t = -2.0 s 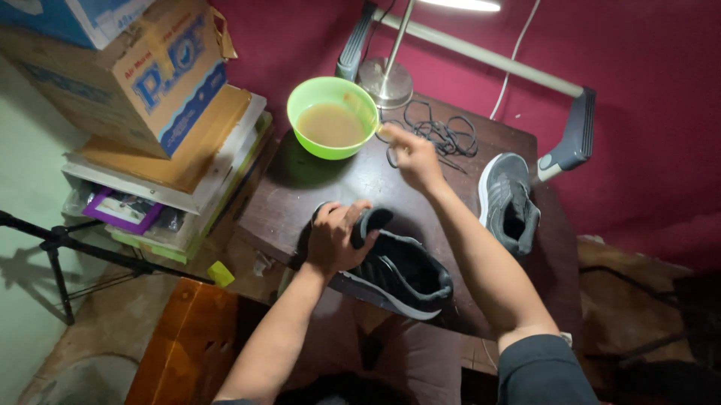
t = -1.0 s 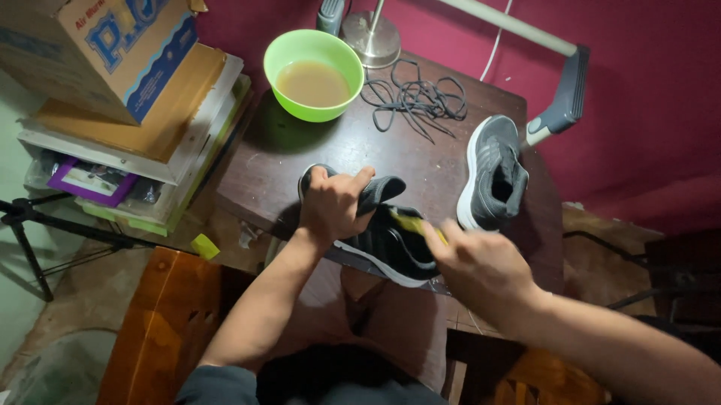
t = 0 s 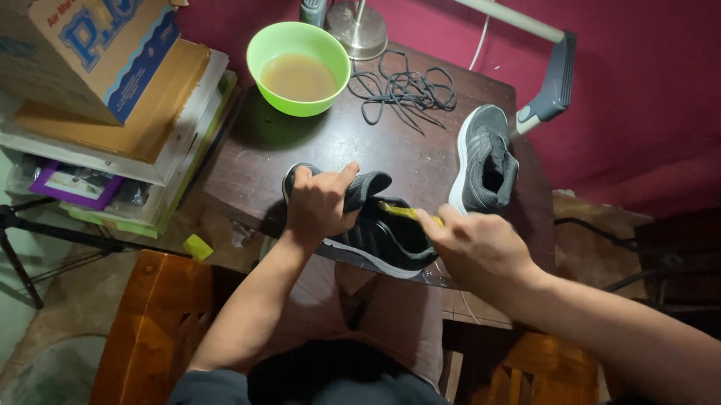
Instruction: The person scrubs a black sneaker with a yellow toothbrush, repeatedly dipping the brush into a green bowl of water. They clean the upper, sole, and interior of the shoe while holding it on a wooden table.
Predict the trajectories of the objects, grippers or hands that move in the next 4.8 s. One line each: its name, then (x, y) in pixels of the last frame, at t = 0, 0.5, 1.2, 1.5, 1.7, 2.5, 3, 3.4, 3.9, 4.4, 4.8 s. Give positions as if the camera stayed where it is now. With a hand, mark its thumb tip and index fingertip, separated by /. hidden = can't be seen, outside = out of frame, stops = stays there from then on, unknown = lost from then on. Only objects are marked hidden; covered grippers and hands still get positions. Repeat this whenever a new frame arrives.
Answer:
yellow toothbrush: (410, 214) (414, 258) (414, 233) (409, 225) (385, 216) (403, 221) (377, 201) (375, 208) (399, 232) (418, 233) (397, 256)
left hand: (363, 200)/(358, 165) (351, 207)/(355, 168) (349, 204)/(348, 171) (349, 203)/(347, 176) (349, 199)/(346, 174) (351, 196)/(344, 174) (347, 189)/(340, 174) (353, 189)/(343, 173) (353, 191)/(344, 175) (355, 202)/(350, 179) (343, 190)/(354, 183)
right hand: (461, 250)/(442, 236) (443, 258)/(433, 263) (428, 229)/(433, 241) (417, 215)/(422, 229) (407, 204)/(406, 216) (415, 214)/(407, 223) (403, 204)/(383, 206) (406, 224)/(387, 220) (430, 235)/(422, 243) (453, 268)/(423, 234) (447, 292)/(411, 258)

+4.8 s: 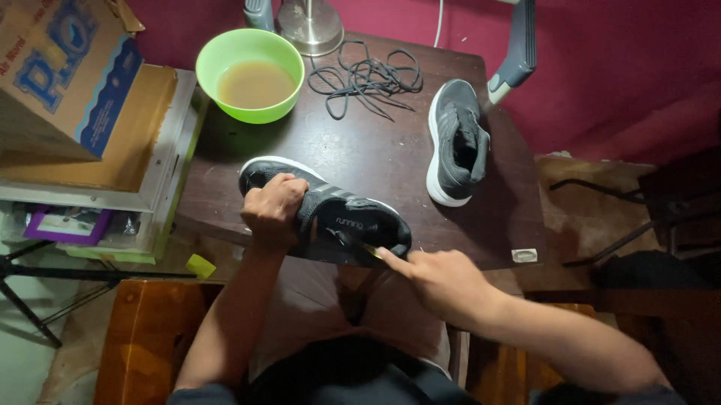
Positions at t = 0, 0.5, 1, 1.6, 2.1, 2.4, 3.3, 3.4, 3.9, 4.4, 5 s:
black sneaker with white sole: (326, 210) (327, 208) (322, 213) (327, 211) (356, 196) (351, 197) (353, 201) (348, 203) (354, 204) (360, 203) (363, 200)
yellow toothbrush: (373, 250) (488, 205) (418, 172) (449, 186) (475, 231) (467, 230) (399, 206) (398, 204) (381, 204) (402, 208) (409, 211)
left hand: (302, 194)/(314, 185) (367, 201)/(355, 191) (378, 226)/(365, 227) (383, 228)/(374, 231) (384, 297)/(363, 237) (364, 245)/(347, 232) (365, 239)/(380, 218) (368, 248)/(378, 221) (319, 229)/(322, 151) (325, 223)/(324, 153) (326, 228)/(329, 156)
right hand: (428, 278)/(387, 250) (481, 246)/(474, 231) (390, 212)/(405, 213) (404, 220)/(420, 222) (416, 255)/(428, 253) (413, 255)/(425, 253) (434, 228)/(427, 220) (420, 216)/(413, 211) (409, 220)/(391, 214) (416, 211)/(400, 205) (427, 216)/(408, 207)

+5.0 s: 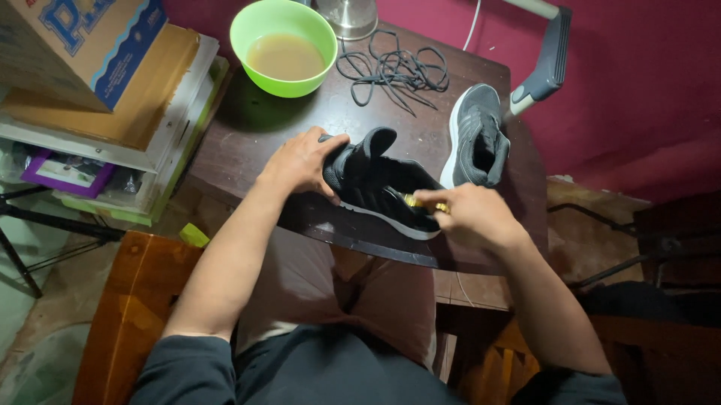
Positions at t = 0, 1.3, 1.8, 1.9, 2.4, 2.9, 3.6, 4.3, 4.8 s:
black sneaker with white sole: (379, 186) (356, 180) (358, 178) (357, 178) (356, 180) (354, 178) (279, 189) (281, 184) (280, 183)
yellow toothbrush: (422, 202) (451, 174) (461, 160) (462, 162) (460, 161) (458, 155) (332, 43) (310, 33) (305, 46)
left hand: (336, 209)/(349, 137) (364, 221)/(356, 130) (354, 178)/(354, 135) (360, 181)/(358, 143) (361, 171)/(370, 135) (373, 209)/(391, 139) (291, 158)/(281, 141) (284, 151)/(275, 160) (286, 150)/(277, 158)
right hand: (441, 209)/(422, 199) (434, 212)/(438, 208) (407, 191)/(433, 186) (409, 192)/(433, 186) (405, 188)/(428, 177) (403, 186)/(427, 179) (347, 71)/(344, 44) (338, 71)/(323, 42) (333, 80)/(317, 48)

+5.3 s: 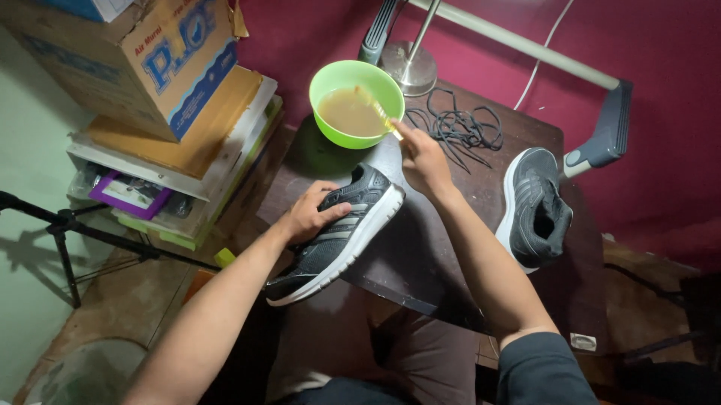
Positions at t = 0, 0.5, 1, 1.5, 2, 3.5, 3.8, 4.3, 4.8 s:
yellow toothbrush: (381, 114) (385, 114) (421, 129) (335, 309) (361, 275) (370, 263) (378, 262) (379, 254) (345, 297)
right hand: (404, 140)/(395, 115) (404, 146)/(395, 118) (434, 168)/(429, 140) (393, 338)/(367, 316) (417, 304)/(391, 282) (417, 290)/(401, 266) (429, 285)/(407, 265) (414, 283)/(402, 261) (396, 310)/(378, 292)

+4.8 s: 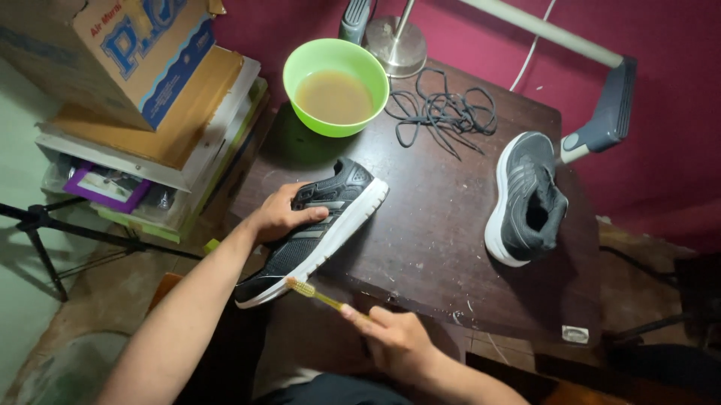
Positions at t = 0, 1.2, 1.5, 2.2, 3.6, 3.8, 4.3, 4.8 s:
black sneaker with white sole: (315, 233) (317, 233) (318, 233) (339, 208) (424, 247) (424, 251) (445, 263) (441, 281)
yellow toothbrush: (322, 298) (412, 196) (415, 191) (436, 193) (462, 293) (458, 296) (478, 260) (472, 299)
left hand: (326, 211)/(328, 197) (334, 209)/(327, 197) (332, 210)/(327, 196) (383, 169)/(353, 168) (449, 244)/(406, 250) (448, 253)/(406, 250) (451, 274)/(396, 263) (443, 289)/(398, 273)
right hand: (377, 310)/(357, 292) (438, 239)/(420, 211) (437, 240)/(419, 211) (457, 246)/(444, 213) (519, 308)/(494, 300) (525, 304)/(501, 313) (503, 319)/(501, 293) (488, 348)/(501, 324)

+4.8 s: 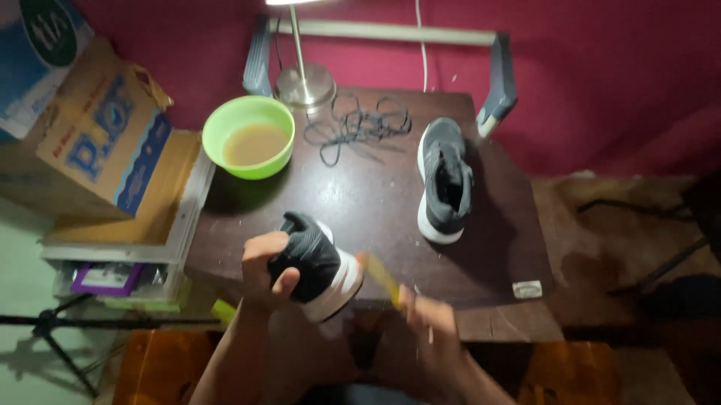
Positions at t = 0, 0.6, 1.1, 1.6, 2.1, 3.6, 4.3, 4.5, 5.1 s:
black sneaker with white sole: (312, 266) (314, 243) (318, 243) (283, 270) (262, 287) (266, 282) (268, 286) (265, 279) (260, 280)
yellow toothbrush: (383, 279) (395, 255) (399, 244) (376, 250) (307, 330) (315, 304) (324, 296) (275, 348) (337, 255)
left hand: (296, 270)/(285, 271) (337, 234)/(308, 252) (333, 231)/(301, 247) (248, 293)/(251, 272) (227, 327)/(220, 316) (209, 333)/(209, 317) (214, 334)/(210, 319) (210, 330)/(209, 314) (206, 334)/(206, 318)
right hand: (411, 319)/(407, 294) (423, 298)/(410, 290) (428, 289)/(418, 273) (404, 301)/(394, 275) (349, 346)/(333, 321) (349, 348)/(327, 320) (358, 328)/(339, 301) (334, 362)/(312, 342) (369, 295)/(350, 274)

